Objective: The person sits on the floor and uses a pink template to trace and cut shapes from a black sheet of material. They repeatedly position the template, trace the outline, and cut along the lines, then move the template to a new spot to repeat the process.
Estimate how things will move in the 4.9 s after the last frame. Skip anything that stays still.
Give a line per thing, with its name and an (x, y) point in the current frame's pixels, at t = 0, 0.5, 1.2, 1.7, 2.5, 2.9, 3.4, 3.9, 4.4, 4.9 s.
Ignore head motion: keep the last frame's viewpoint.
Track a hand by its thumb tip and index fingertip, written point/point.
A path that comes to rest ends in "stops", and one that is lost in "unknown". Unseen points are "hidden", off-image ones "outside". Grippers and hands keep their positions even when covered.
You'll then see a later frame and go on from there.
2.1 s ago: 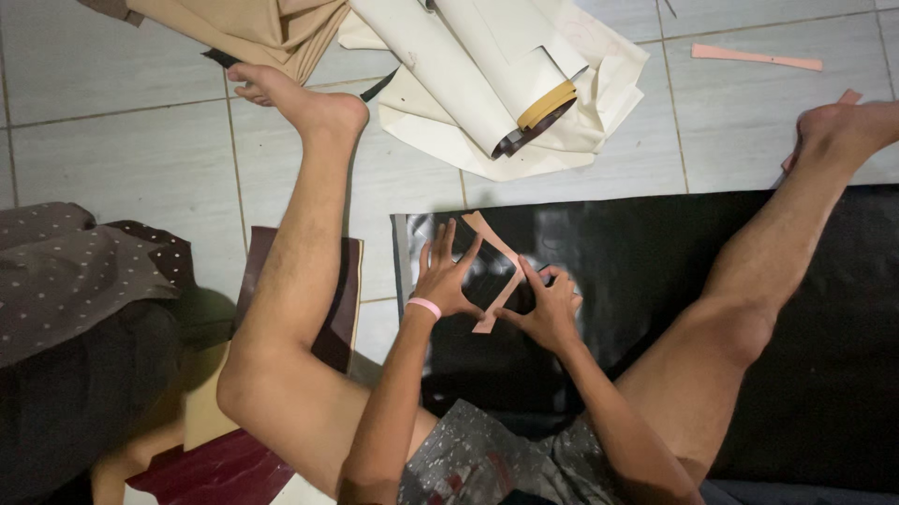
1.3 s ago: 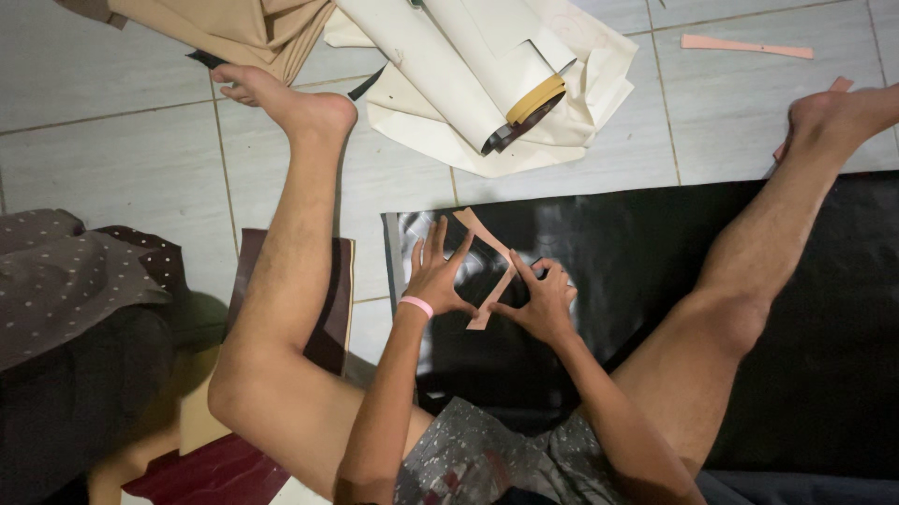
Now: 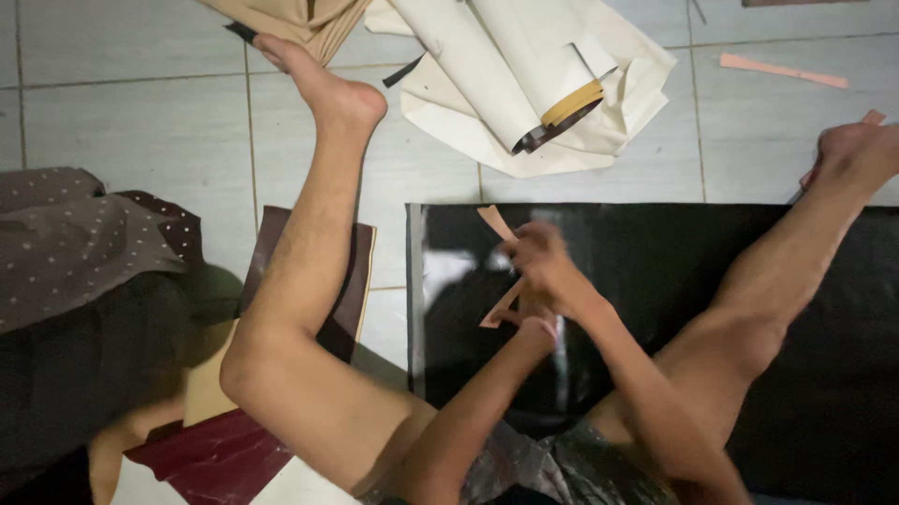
pink V-shaped template: (511, 245) (512, 245) (514, 248) (543, 277) (548, 279) (548, 275) (552, 276) (566, 275) stops
thin tracing tool: hidden (483, 304) (489, 209) (516, 215) (551, 266) (506, 356) (550, 323) hidden hidden hidden
left hand: (532, 309)/(540, 274) (506, 313)/(534, 275) (537, 282)/(537, 268) (546, 287)/(532, 261) (507, 332)/(532, 266) (503, 322)/(530, 260) (511, 333)/(539, 260) (520, 328)/(523, 244) stops
right hand: (526, 270)/(513, 255) (530, 291)/(522, 269) (501, 214)/(492, 214) (534, 215)/(519, 208) (562, 277)/(552, 262) (521, 367)/(504, 356) (570, 336)/(558, 330) (540, 324)/(573, 267) stops

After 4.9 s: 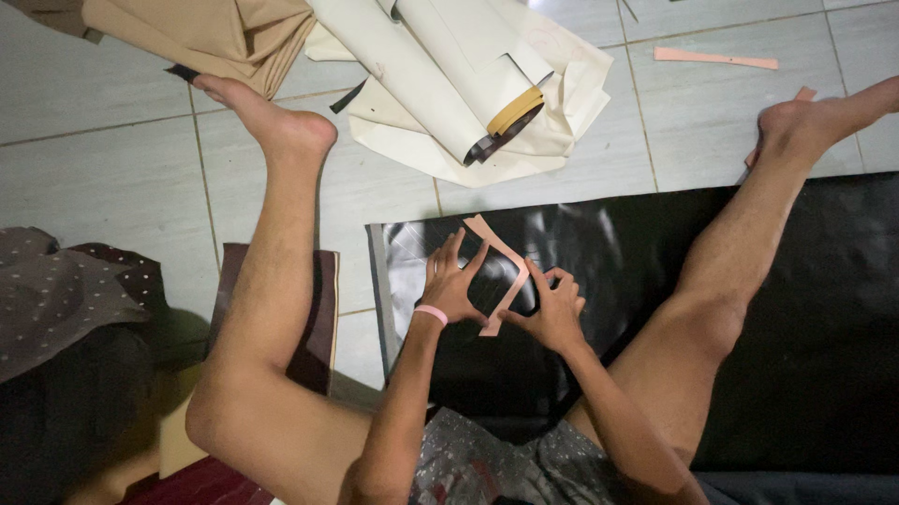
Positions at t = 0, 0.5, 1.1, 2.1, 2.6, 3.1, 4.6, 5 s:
pink V-shaped template: (523, 269) (523, 271) (522, 263) (513, 255) (515, 279) (509, 283) (544, 284) (530, 294)
thin tracing tool: hidden hidden hidden hidden (478, 235) (498, 261) hidden hidden
left hand: (486, 327)/(487, 240) (485, 328)/(486, 240) (508, 301)/(513, 234) (493, 316)/(530, 273) (517, 291)/(522, 268) (485, 333)/(493, 262) (467, 326)/(448, 265) (483, 331)/(480, 272)
right hand: (501, 321)/(527, 261) (500, 319)/(526, 259) (512, 292)/(539, 252) (548, 269)/(522, 262) (491, 238)/(481, 236) (513, 272)/(502, 263) (524, 322)/(558, 267) (507, 346)/(539, 294)

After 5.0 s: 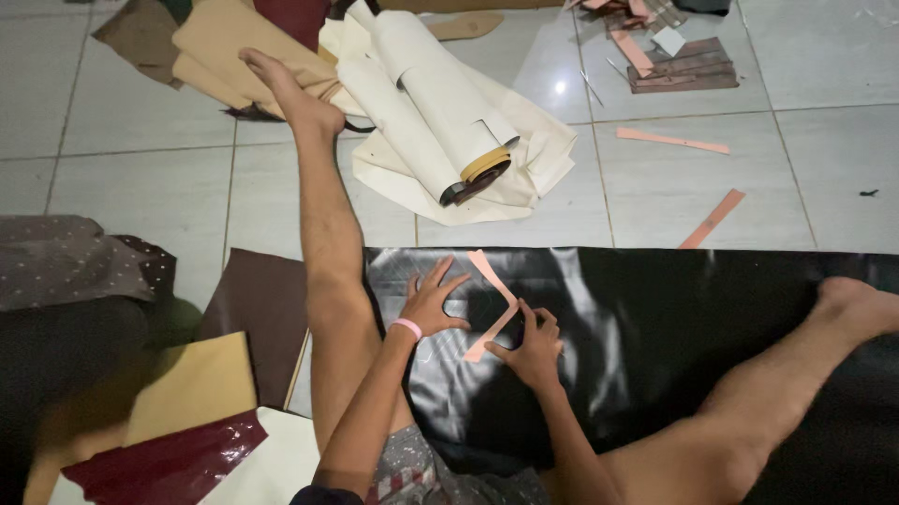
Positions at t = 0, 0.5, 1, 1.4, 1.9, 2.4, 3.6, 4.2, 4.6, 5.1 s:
pink V-shaped template: (513, 303) (505, 300) (503, 298) (503, 297) (503, 297) (488, 275) (507, 293) stops
thin tracing tool: hidden hidden hidden hidden hidden hidden (482, 230) (494, 242) (514, 297) (475, 349)
left hand: (465, 333)/(468, 278) (466, 345)/(476, 274) (470, 345)/(477, 272) (469, 344)/(476, 272) (467, 352)/(478, 272) (480, 341)/(522, 289) (475, 328)/(485, 278) (472, 339)/(483, 264) (470, 339)/(477, 263) (474, 336)/(484, 275)
right hand: (485, 350)/(521, 304) (478, 346)/(516, 297) (479, 344)/(510, 297) (480, 344)/(511, 296) (480, 345)/(511, 296) (491, 302)/(482, 282) (496, 232)/(486, 229) (506, 250)/(497, 239) (521, 318)/(508, 298) (495, 360)/(477, 346)

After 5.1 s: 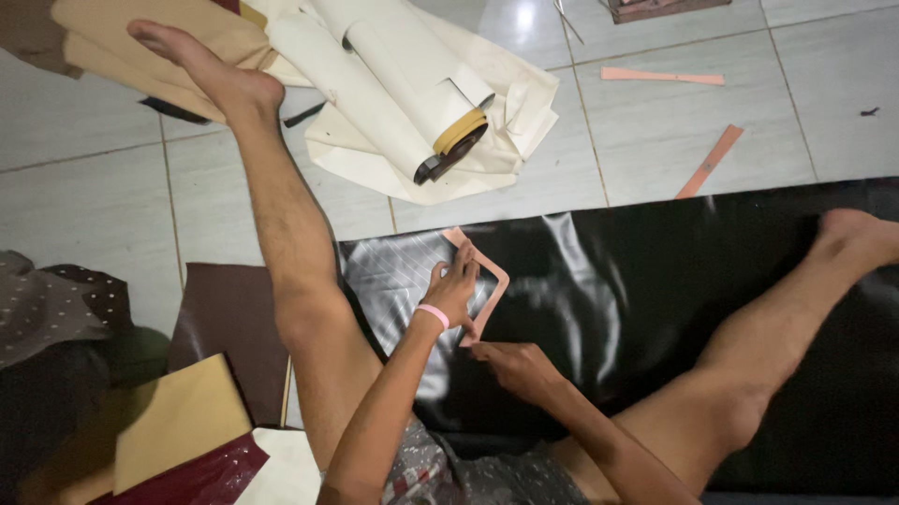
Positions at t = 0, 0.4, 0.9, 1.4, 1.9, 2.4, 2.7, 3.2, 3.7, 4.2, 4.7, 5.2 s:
pink V-shaped template: (503, 279) (519, 277) (528, 276) (527, 275) (526, 274) (530, 275) (520, 266) (505, 253) (486, 250) (521, 268) stops
thin tracing tool: (476, 348) hidden hidden hidden hidden hidden hidden hidden hidden (484, 218) (491, 343) (541, 300)
left hand: (473, 332)/(475, 267) (500, 341)/(512, 265) (494, 340)/(486, 252) (489, 341)/(489, 247) (489, 338)/(487, 246) (223, 61)/(184, 48) (151, 40)/(140, 32) (137, 36)/(129, 34) (524, 263)/(516, 222) (492, 303)/(496, 254) (483, 290)/(492, 254) (495, 326)/(496, 257)
right hand: (498, 356)/(478, 345) (528, 320)/(541, 294) (505, 328)/(533, 271) (502, 326)/(534, 271) (501, 323)/(532, 271) (514, 317)/(534, 271) (532, 263)/(531, 246) (499, 320)/(495, 313) (459, 222)/(455, 219) (492, 225)/(485, 217) (504, 356)/(491, 350) (559, 308)/(550, 307)

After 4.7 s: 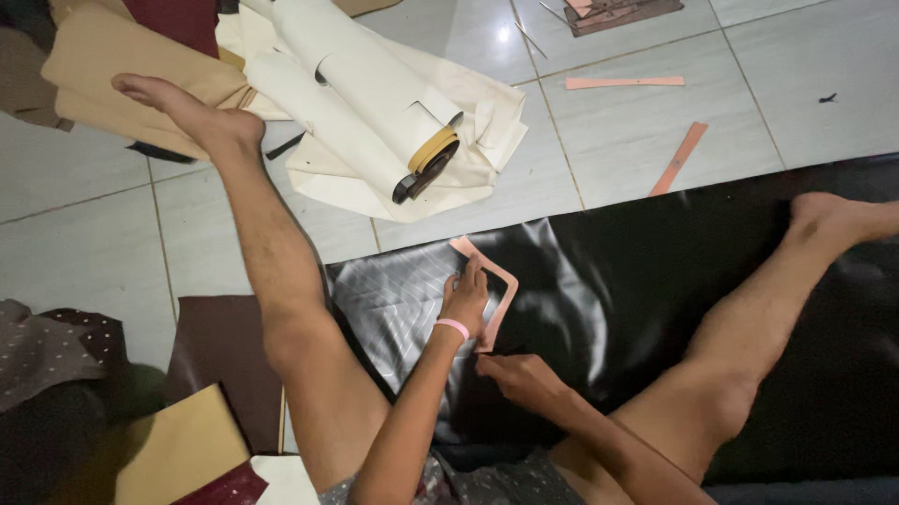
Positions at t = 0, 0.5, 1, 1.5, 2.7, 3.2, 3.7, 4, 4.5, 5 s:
pink V-shaped template: (511, 283) (510, 279) (534, 277) (531, 278) (529, 277) (530, 277) (525, 281) (519, 265) (499, 255) (519, 277)
thin tracing tool: (482, 358) (528, 313) hidden hidden hidden hidden hidden hidden hidden (481, 227)
left hand: (472, 304)/(479, 268) (485, 340)/(481, 272) (498, 332)/(489, 252) (499, 337)/(488, 250) (500, 336)/(488, 250) (499, 339)/(488, 248) (277, 62)/(221, 46) (113, 83)/(113, 75) (106, 86)/(114, 77) (270, 99)/(222, 85)
right hand: (496, 370)/(482, 365) (545, 319)/(537, 319) (517, 328)/(540, 272) (516, 330)/(534, 274) (515, 329)/(533, 273) (516, 329)/(533, 273) (544, 281)/(538, 273) (522, 304)/(530, 276) (523, 268)/(510, 262) (497, 232)/(486, 227)

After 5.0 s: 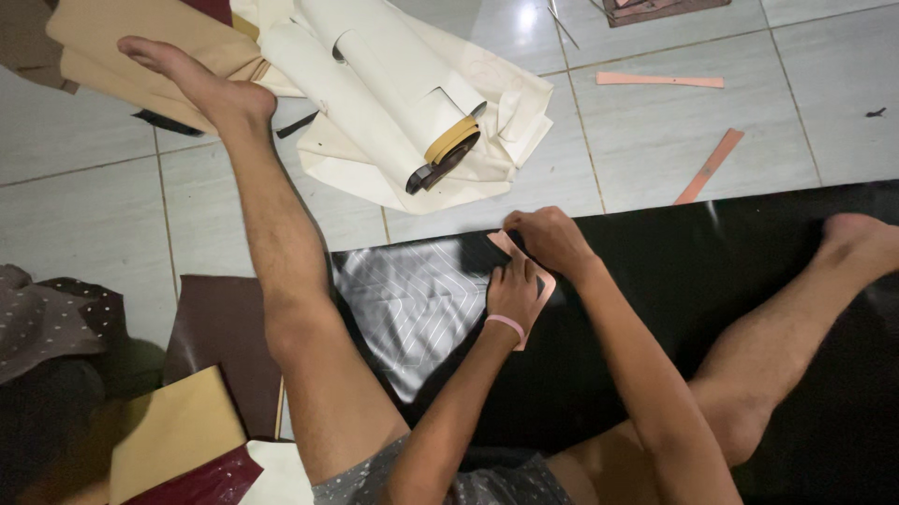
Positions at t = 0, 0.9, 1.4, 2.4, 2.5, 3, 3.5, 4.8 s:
pink V-shaped template: (548, 282) (558, 271) (555, 273) (576, 272) (576, 273) (572, 269) (569, 263) (573, 275)
thin tracing tool: (506, 226) (525, 333) (549, 328) hidden hidden hidden hidden (538, 215)
left hand: (304, 83)/(252, 65) (522, 308)/(526, 252) (523, 332)/(522, 256) (538, 332)/(531, 241) (536, 332)/(529, 241) (527, 330)/(532, 254) (138, 58)/(125, 48) (570, 280)/(550, 250)
right hand: (522, 231)/(510, 226) (542, 352)/(528, 342) (571, 343)/(557, 338) (554, 327)/(580, 267) (555, 328)/(579, 268) (554, 324)/(576, 267) (560, 299)/(552, 287) (551, 225)/(541, 217)

